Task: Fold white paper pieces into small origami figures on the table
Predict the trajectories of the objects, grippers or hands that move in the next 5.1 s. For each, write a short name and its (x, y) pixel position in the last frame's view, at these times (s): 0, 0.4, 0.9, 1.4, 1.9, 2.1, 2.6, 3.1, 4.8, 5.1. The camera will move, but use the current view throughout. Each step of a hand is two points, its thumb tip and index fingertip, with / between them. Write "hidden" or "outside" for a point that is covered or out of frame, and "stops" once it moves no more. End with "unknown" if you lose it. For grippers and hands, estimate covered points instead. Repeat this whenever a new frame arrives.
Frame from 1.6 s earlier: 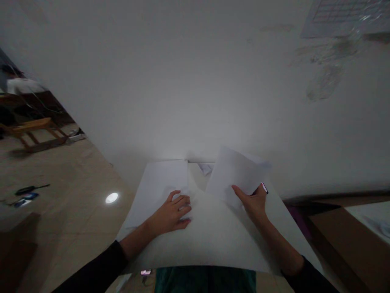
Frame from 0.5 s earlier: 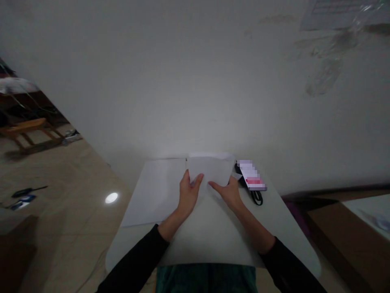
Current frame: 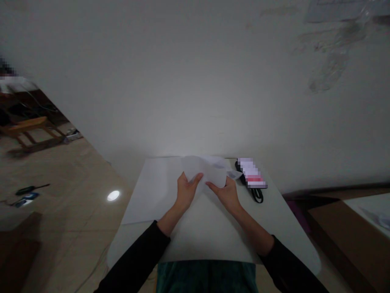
white paper sheet: (205, 171) (209, 171) (209, 170) (208, 168) (210, 171) (213, 174) (216, 177) (214, 180) (204, 168) (201, 167)
left hand: (202, 173)/(197, 168) (204, 174)/(201, 169) (208, 175)/(204, 171) (208, 177)/(204, 174) (207, 176)/(205, 175) (208, 177)/(205, 175) (208, 182)/(206, 181) (206, 184)/(203, 184) (199, 172)/(196, 173) (196, 171)/(193, 171)
right hand: (208, 182)/(211, 175) (210, 180)/(213, 175) (209, 180)/(212, 175) (208, 181)/(211, 176) (215, 175)/(215, 172) (224, 169)/(224, 168) (234, 167)/(238, 162) (242, 162)/(241, 162) unknown

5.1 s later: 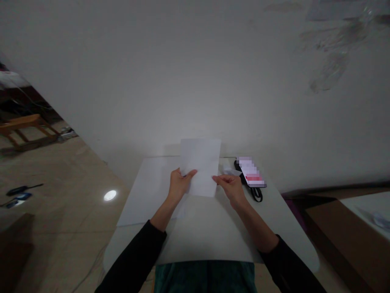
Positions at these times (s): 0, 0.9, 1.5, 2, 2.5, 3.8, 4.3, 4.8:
white paper sheet: (200, 167) (193, 164) (207, 177) (208, 182) (208, 180) (198, 172) (198, 168) (196, 166)
left hand: (196, 170)/(192, 171) (191, 168)/(187, 168) (201, 178)/(199, 177) (203, 183)/(199, 183) (202, 181)/(199, 181) (194, 171)/(196, 171) (182, 165)/(185, 166) (181, 164)/(181, 165)
right hand: (213, 177)/(213, 181) (208, 180)/(208, 190) (221, 171)/(222, 182) (230, 169)/(233, 165) (239, 163)/(237, 161) (201, 174)/(198, 174) (217, 171)/(214, 172) (211, 172)/(211, 163)

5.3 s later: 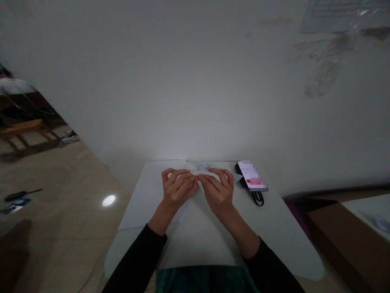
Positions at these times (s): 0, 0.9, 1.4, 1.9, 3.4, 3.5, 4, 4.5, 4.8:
white paper sheet: (197, 175) (208, 165) (205, 175) (202, 167) stops
left hand: (196, 178)/(198, 179) (178, 169)/(179, 161) (195, 177)/(199, 173) (179, 169)/(182, 166) (191, 173)/(192, 174) (190, 173)/(191, 175) (191, 174)/(192, 171) (183, 168)/(191, 168) (189, 171)/(191, 170)
right hand: (203, 179)/(197, 177) (227, 171)/(224, 170) (214, 178)/(210, 179) (216, 169)/(212, 170) (226, 168)/(226, 166) stops

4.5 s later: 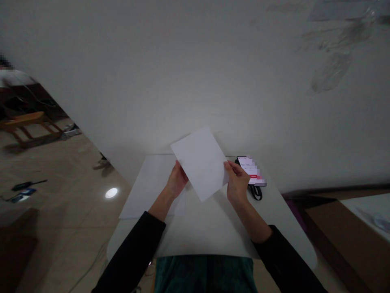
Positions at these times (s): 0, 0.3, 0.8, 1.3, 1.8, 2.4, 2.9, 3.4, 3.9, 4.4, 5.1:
white paper sheet: (201, 162) (203, 161) (202, 162) (193, 163) (196, 158) (205, 187) (197, 167) (206, 188) (206, 186) (204, 179) (206, 177)
left hand: (182, 162)/(190, 162) (188, 165)/(190, 164) (189, 166)/(192, 163) (191, 171)/(187, 168) (184, 166)/(181, 159) (200, 175)/(198, 173) (195, 166)/(190, 162) (194, 163)/(192, 150) (200, 165)/(199, 166) (195, 167)/(197, 168) (203, 170)/(203, 170)
right hand: (226, 163)/(227, 161) (227, 163)/(229, 161) (224, 164)/(225, 163) (193, 188)/(206, 163) (225, 163)/(222, 163) (205, 178)/(199, 184) (211, 170)/(213, 160) (217, 165)/(214, 175) (214, 171)/(210, 171) stops

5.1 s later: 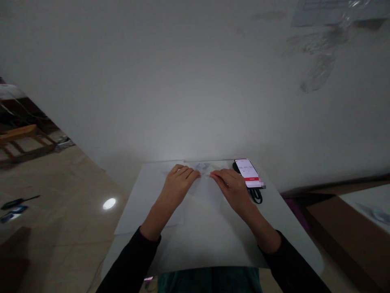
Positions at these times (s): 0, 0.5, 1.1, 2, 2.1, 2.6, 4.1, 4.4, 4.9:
white paper sheet: (204, 183) (204, 177) (204, 177) (207, 168) (200, 166) (206, 176) (198, 166) stops
left hand: (200, 176)/(201, 176) (197, 178)/(202, 176) (198, 182)/(204, 178) (168, 166)/(169, 167) (162, 161)/(163, 161) (200, 179)/(205, 174) (188, 173)/(191, 172) (185, 172)/(186, 172) (185, 172)/(188, 169)
right hand: (212, 176)/(209, 176) (214, 177)/(212, 179) (209, 180)/(202, 180) (228, 165)/(225, 165) (228, 163)/(227, 162) (211, 177)/(205, 176) (223, 168)/(223, 165) stops

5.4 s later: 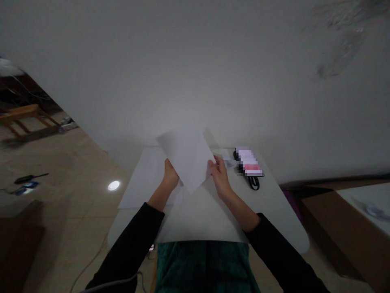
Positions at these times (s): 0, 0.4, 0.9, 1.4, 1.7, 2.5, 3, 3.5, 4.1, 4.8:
white paper sheet: (188, 157) (191, 164) (200, 158) (202, 160) (203, 162) (199, 166) (195, 172) (198, 175) (201, 158) (201, 158)
left hand: (186, 156)/(186, 153) (185, 159)/(186, 156) (166, 150)/(175, 141) (197, 163)/(204, 159) (195, 163)/(200, 160) (188, 154)/(190, 151) (183, 159)/(183, 159) (186, 156)/(187, 150) (181, 150)/(183, 152) (184, 152)/(186, 153)
right hand: (210, 161)/(210, 158) (210, 156)/(198, 165) (219, 153)/(215, 152) (208, 162)/(203, 163) (210, 163)/(206, 165) (209, 157)/(211, 164) (213, 158)/(209, 157) (213, 158)/(219, 166) (236, 147)/(218, 152) (220, 155)/(218, 148)

